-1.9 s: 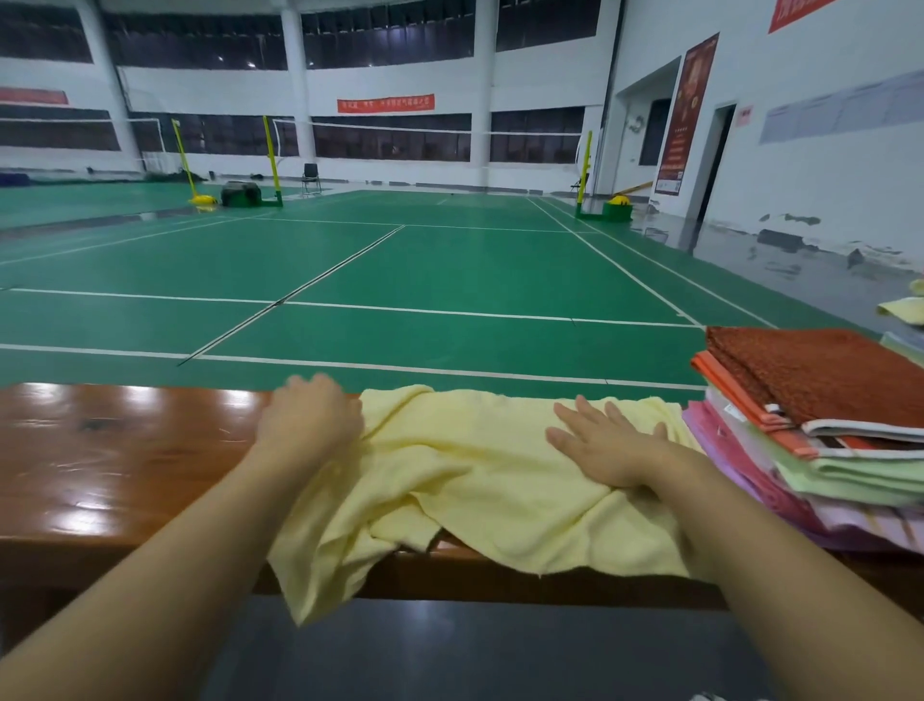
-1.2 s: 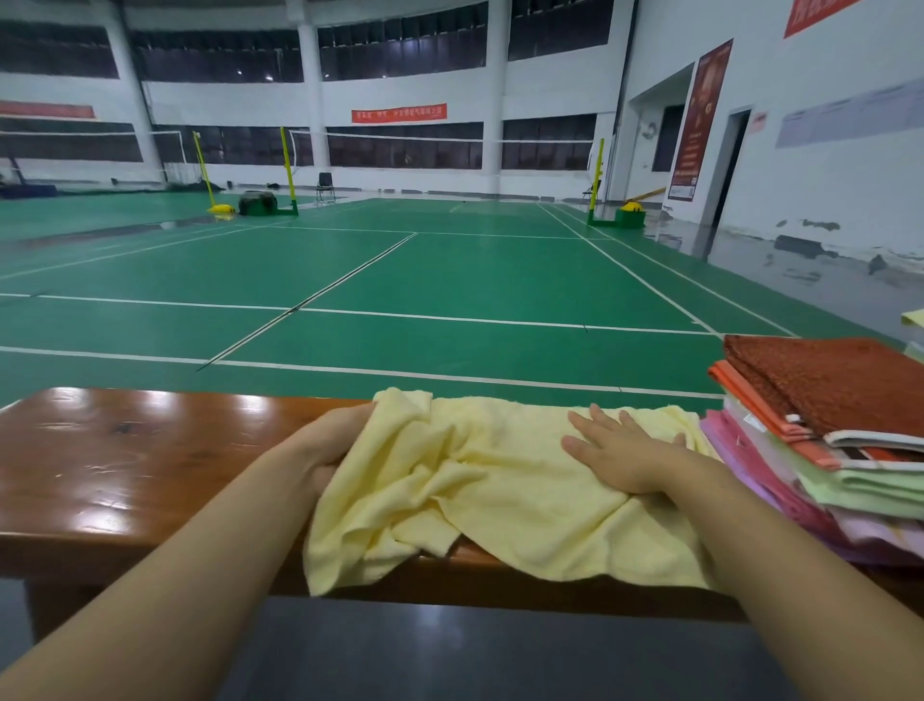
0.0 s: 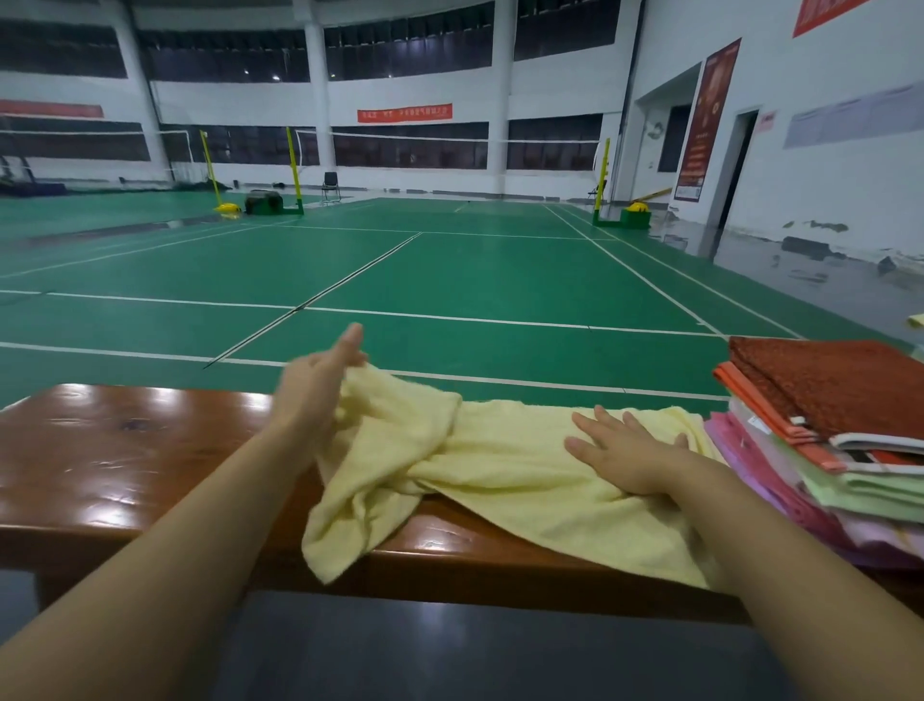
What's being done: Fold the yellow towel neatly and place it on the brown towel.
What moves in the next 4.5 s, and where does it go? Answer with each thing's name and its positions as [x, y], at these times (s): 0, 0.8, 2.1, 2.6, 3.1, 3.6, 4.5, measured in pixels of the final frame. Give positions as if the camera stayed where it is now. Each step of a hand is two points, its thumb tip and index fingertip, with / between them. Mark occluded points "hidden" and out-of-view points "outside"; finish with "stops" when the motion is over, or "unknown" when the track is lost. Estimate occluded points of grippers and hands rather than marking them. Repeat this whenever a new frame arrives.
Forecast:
pale yellow towel: [498, 463] [467, 451] [467, 464] [469, 468] [461, 473] [444, 477] [406, 488]
left hand: [363, 329]/[370, 369] [430, 440]/[426, 435] [280, 412]/[285, 442] [246, 444]/[187, 462] [235, 385]/[261, 417] [182, 428]/[204, 406] [302, 436]/[286, 419]
right hand: [568, 438]/[571, 411] [495, 469]/[505, 431] [522, 502]/[513, 490] [537, 457]/[529, 449] [516, 469]/[513, 459] [514, 473]/[509, 462] [480, 456]/[490, 430]

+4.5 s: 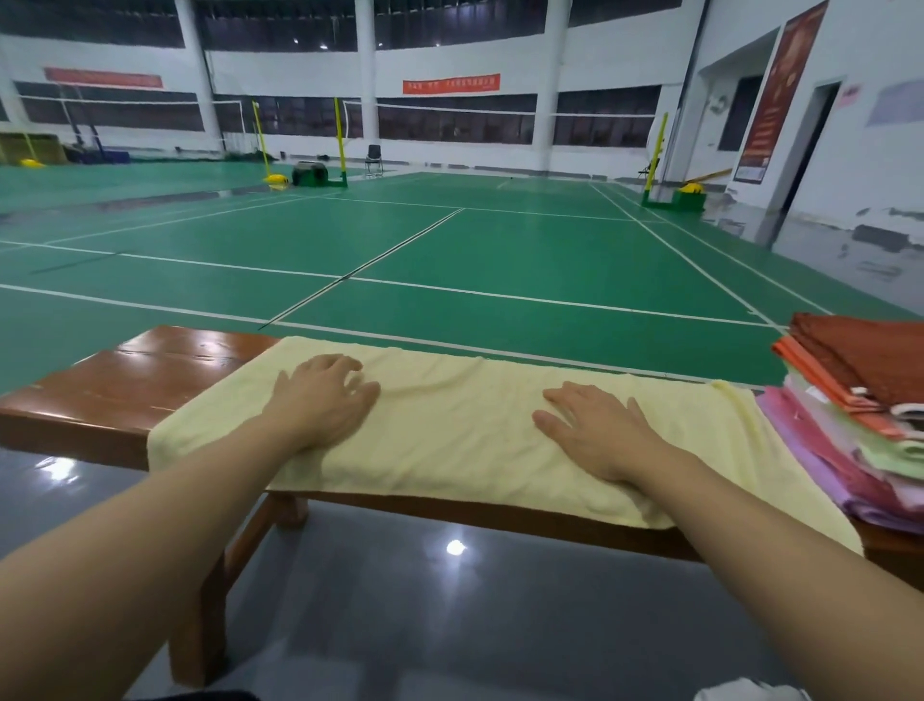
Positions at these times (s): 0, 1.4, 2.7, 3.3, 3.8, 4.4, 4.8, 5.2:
pale yellow towel: [469, 431] [489, 440] [499, 443] [499, 443] [472, 433] [468, 430] [449, 422] [426, 418]
left hand: [374, 381]/[358, 367] [391, 395]/[364, 367] [494, 401]/[482, 405] [594, 428]/[580, 426] [827, 505]/[815, 501] [754, 483]/[714, 480] [674, 438]/[686, 456] [644, 363]/[631, 407]
right hand: [537, 409]/[544, 389] [660, 425]/[678, 405] [562, 389]/[571, 376] [640, 378]/[648, 373] [728, 401]/[723, 402] [729, 402]/[758, 413] [697, 405]/[690, 392] [669, 347]/[687, 329]

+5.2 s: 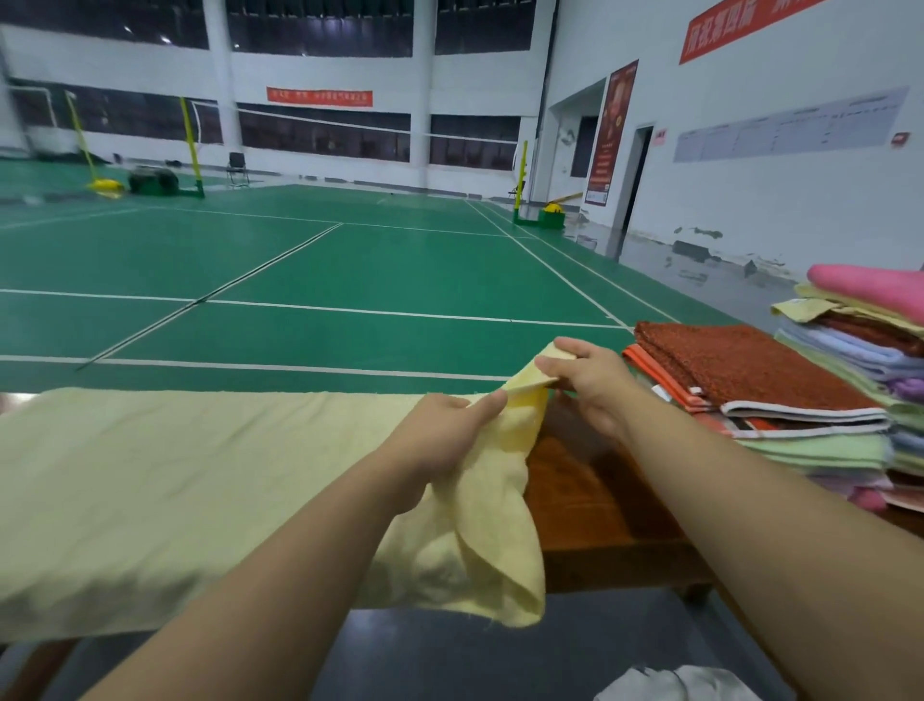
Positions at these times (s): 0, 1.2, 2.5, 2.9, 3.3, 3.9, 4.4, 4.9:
pale yellow towel: [260, 484] [313, 483] [226, 523] [265, 512] [380, 500] [459, 498] [441, 492] [437, 495]
left hand: [506, 389]/[499, 435] [538, 352]/[560, 402] outside [222, 452]/[227, 430] [369, 448]/[356, 413] [423, 433]/[419, 411] [317, 460]/[326, 433] [308, 453]/[313, 448]
right hand: [532, 365]/[549, 345] [573, 279]/[596, 254] [176, 335]/[195, 341] [293, 409]/[312, 401] [422, 431]/[427, 401] [491, 428]/[492, 414] [569, 474]/[554, 444] [569, 469]/[566, 453]

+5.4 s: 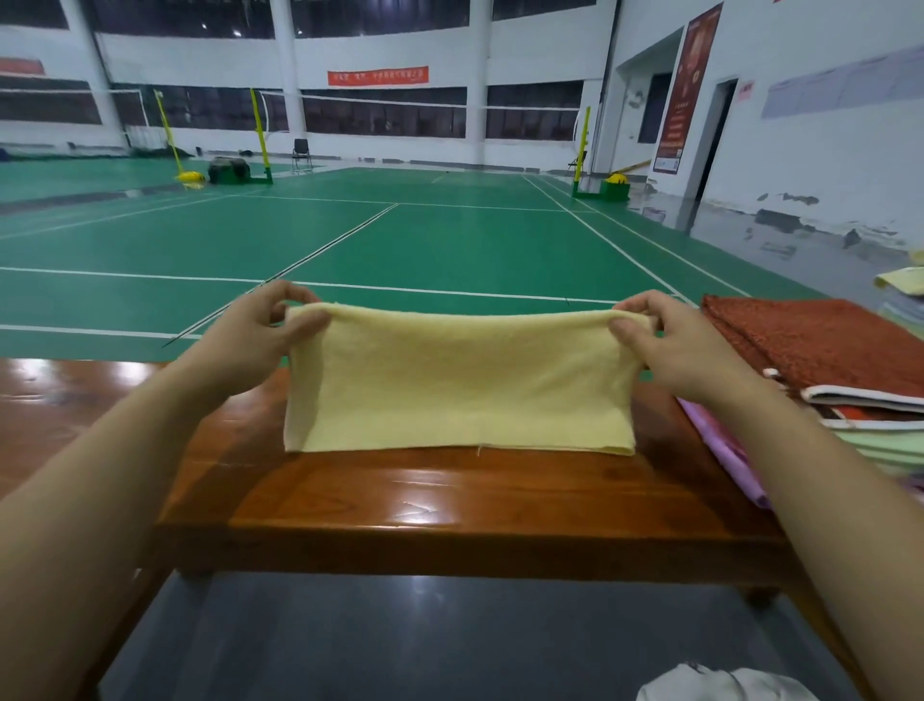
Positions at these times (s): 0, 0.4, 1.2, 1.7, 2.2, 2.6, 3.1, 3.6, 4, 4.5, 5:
pale yellow towel: [465, 380] [469, 379] [495, 448] [486, 452] [484, 454] [480, 460] [500, 464] [511, 467] [477, 487] stops
left hand: [327, 310]/[326, 309] [305, 241]/[312, 234] [456, 482]/[447, 469] [411, 476]/[405, 458] [407, 435]/[406, 444] [418, 395]/[421, 407] [468, 440]/[450, 453] [469, 429]/[441, 415] [466, 427]/[462, 390] [458, 440]/[456, 407] [447, 447]/[451, 410]
right hand: [612, 317]/[609, 315] [623, 270]/[632, 250] [580, 495]/[566, 475] [590, 500]/[583, 474] [584, 456]/[588, 459] [611, 414]/[602, 415] [549, 410]/[550, 417] [516, 433]/[506, 434] [510, 424]/[509, 419] [525, 444]/[519, 403] [531, 455]/[521, 410]

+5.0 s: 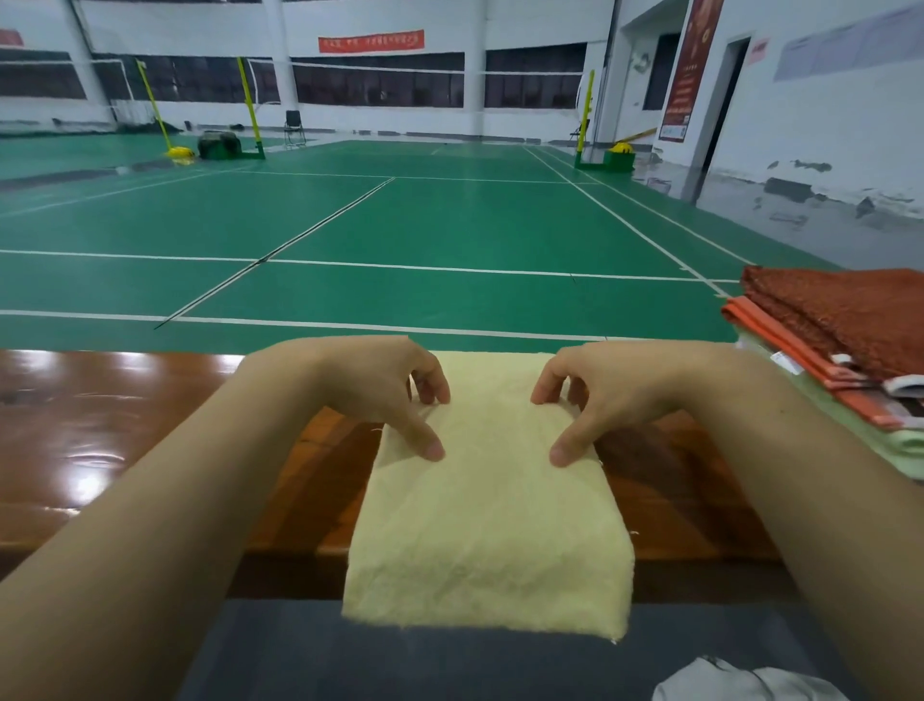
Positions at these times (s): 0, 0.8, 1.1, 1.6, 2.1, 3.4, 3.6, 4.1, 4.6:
pale yellow towel: [491, 489] [481, 416] [483, 304] [466, 446] [492, 438] [509, 427] [501, 430] [512, 432] [507, 423]
left hand: [449, 447]/[453, 402] [431, 350]/[422, 351] [425, 225]/[418, 234] [456, 293]/[454, 288] [461, 411]/[452, 416] [479, 323]/[445, 342] [445, 362]/[407, 374] [502, 418]/[479, 408] [463, 385]/[405, 398]
right hand: [548, 455]/[533, 401] [544, 348]/[551, 348] [563, 245]/[560, 244] [554, 340]/[556, 328] [521, 391]/[529, 418] [528, 345]/[541, 369] [525, 357]/[534, 373] [539, 399]/[523, 404] [533, 389]/[588, 405]

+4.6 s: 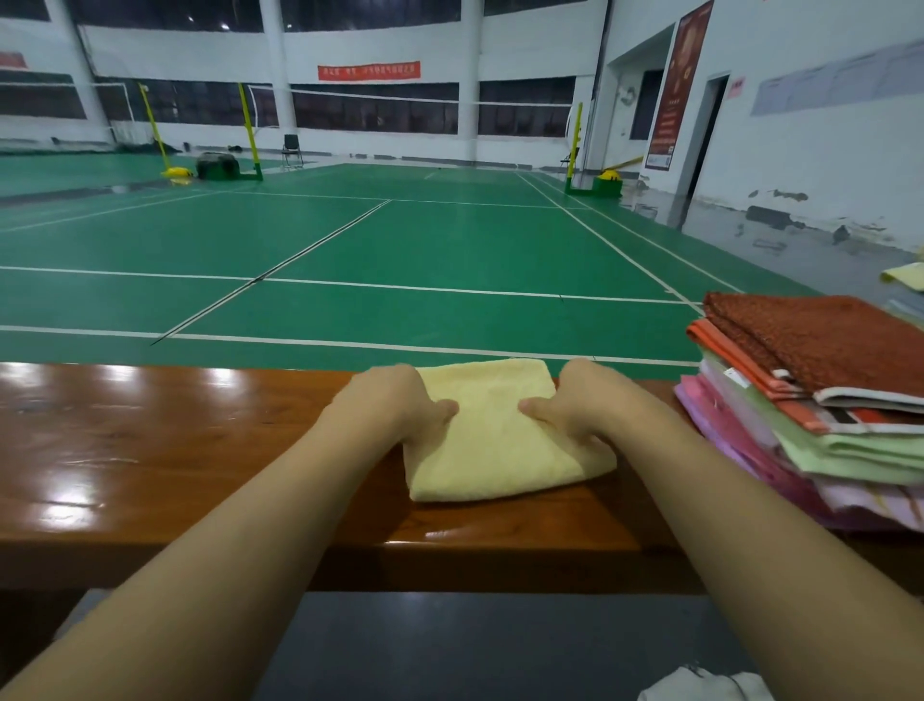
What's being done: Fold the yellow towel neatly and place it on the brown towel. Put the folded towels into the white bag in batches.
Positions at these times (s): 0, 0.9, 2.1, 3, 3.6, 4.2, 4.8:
pale yellow towel: [494, 431] [889, 277] outside outside outside outside hidden
pink-topped bundle of folded towels: [908, 276] [908, 276] outside outside outside outside outside
left hand: [455, 397]/[402, 408] [761, 243]/[714, 233] outside outside outside outside outside
right hand: [519, 401]/[568, 416] [920, 220]/outside outside outside unknown

